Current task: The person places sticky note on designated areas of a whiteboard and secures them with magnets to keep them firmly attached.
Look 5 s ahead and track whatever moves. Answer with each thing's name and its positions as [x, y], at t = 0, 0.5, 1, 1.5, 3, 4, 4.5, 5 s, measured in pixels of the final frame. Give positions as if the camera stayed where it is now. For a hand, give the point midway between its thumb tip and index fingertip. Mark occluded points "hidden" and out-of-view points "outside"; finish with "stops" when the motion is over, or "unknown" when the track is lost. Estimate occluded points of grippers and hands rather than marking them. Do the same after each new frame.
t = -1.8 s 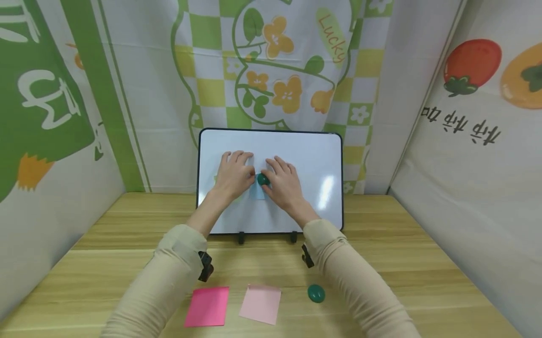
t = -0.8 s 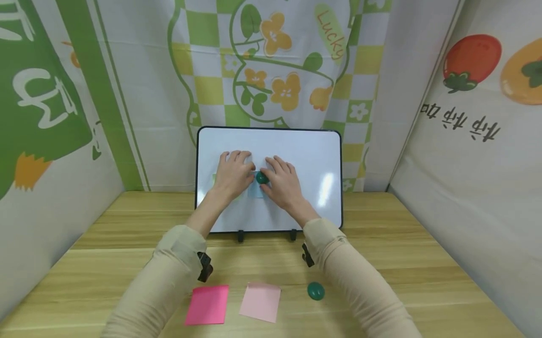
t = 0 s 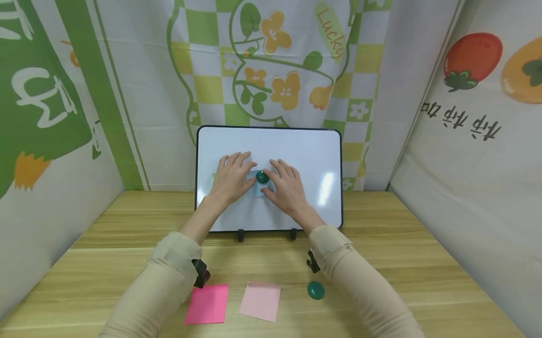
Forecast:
left hand: [249, 172] [249, 173] [246, 179] [244, 182] [239, 193] [236, 203] [230, 209] [228, 212]
right hand: [256, 180] [258, 185] [260, 188] [263, 192] [275, 206] [279, 218] [281, 227] [282, 231]

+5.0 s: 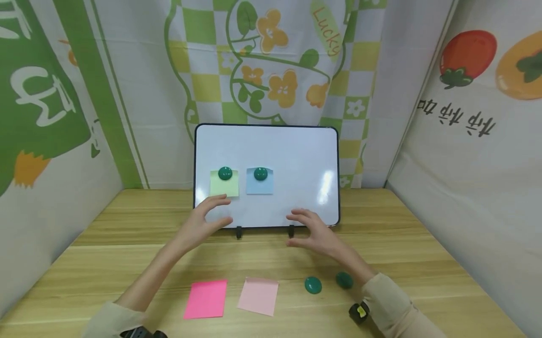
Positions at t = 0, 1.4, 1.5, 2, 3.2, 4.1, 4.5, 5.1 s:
left hand: [226, 209] [212, 233] [211, 235] [210, 244] [202, 276] [195, 281] [196, 280] [203, 269]
right hand: [279, 228] [286, 251] [287, 254] [289, 264] [300, 275] [302, 283] [302, 282] [298, 277]

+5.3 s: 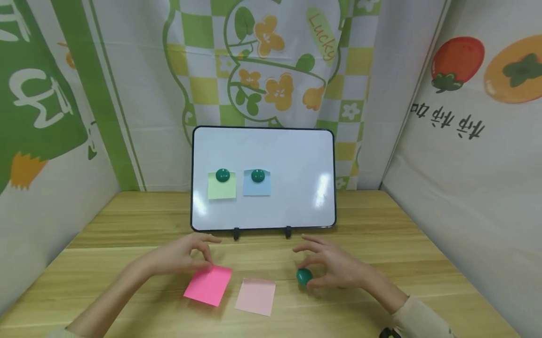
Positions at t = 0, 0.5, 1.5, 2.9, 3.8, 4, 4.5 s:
hot pink sticky note: [208, 284] [228, 265] [271, 218] [286, 191] [286, 185] stops
round green magnet: [304, 276] [299, 265] [295, 221] [294, 185] [294, 175] stops
left hand: [205, 264] [223, 247] [260, 205] [274, 180] [275, 173] stops
right hand: [295, 276] [290, 266] [286, 221] [286, 186] [285, 175] stops

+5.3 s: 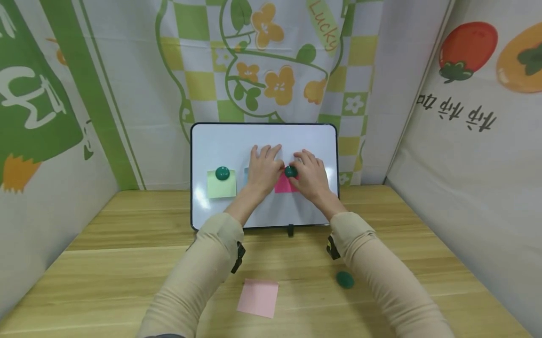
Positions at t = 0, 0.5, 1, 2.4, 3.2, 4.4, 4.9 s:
left hand: [277, 167] [277, 166] [276, 167] [267, 176] [262, 191] [251, 207] [253, 221]
right hand: [282, 172] [282, 172] [282, 172] [291, 187] [299, 199] [301, 219] [302, 230]

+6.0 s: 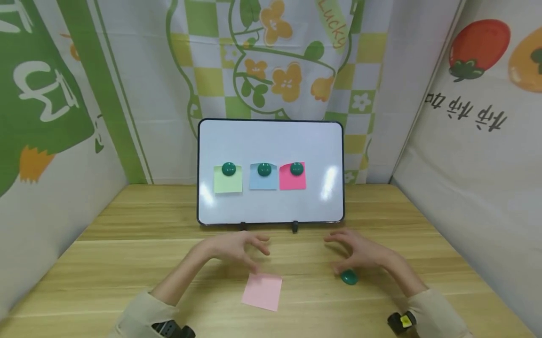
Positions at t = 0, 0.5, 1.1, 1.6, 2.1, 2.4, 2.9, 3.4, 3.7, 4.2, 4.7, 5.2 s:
pale pink sticky note: [263, 292] [263, 292] [253, 291] [255, 288] [259, 283] [259, 282] [263, 276] [270, 264] [272, 259] [279, 244] [289, 226] [298, 213]
round green magnet: [349, 277] [349, 277] [347, 275] [347, 276] [345, 272] [345, 272] [344, 270] [341, 264] [341, 262] [339, 253] [336, 242] [335, 222]
left hand: [257, 261] [253, 270] [247, 268] [248, 266] [250, 262] [250, 261] [251, 255] [256, 246] [257, 242] [264, 230] [271, 213] [278, 201]
right hand: [321, 251] [325, 257] [330, 265] [334, 269] [336, 271] [336, 271] [333, 268] [330, 261] [330, 259] [329, 252] [326, 242] [325, 223]

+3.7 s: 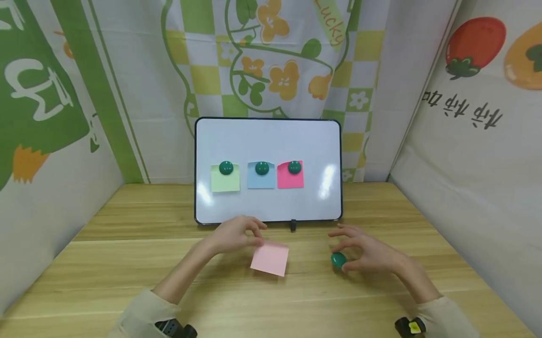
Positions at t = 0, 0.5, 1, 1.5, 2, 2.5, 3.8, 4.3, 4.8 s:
pale pink sticky note: [270, 258] [277, 243] [287, 225] [296, 212] [305, 202] [312, 190] [317, 177] [319, 176] [321, 174]
round green magnet: [339, 260] [337, 251] [334, 240] [333, 220] [327, 208] [325, 192] [322, 170] [325, 168] [324, 166]
left hand: [255, 241] [262, 229] [269, 212] [276, 200] [285, 189] [292, 179] [302, 167] [305, 165] [307, 163]
right hand: [328, 258] [327, 251] [324, 241] [323, 221] [318, 208] [315, 194] [314, 170] [317, 168] [316, 166]

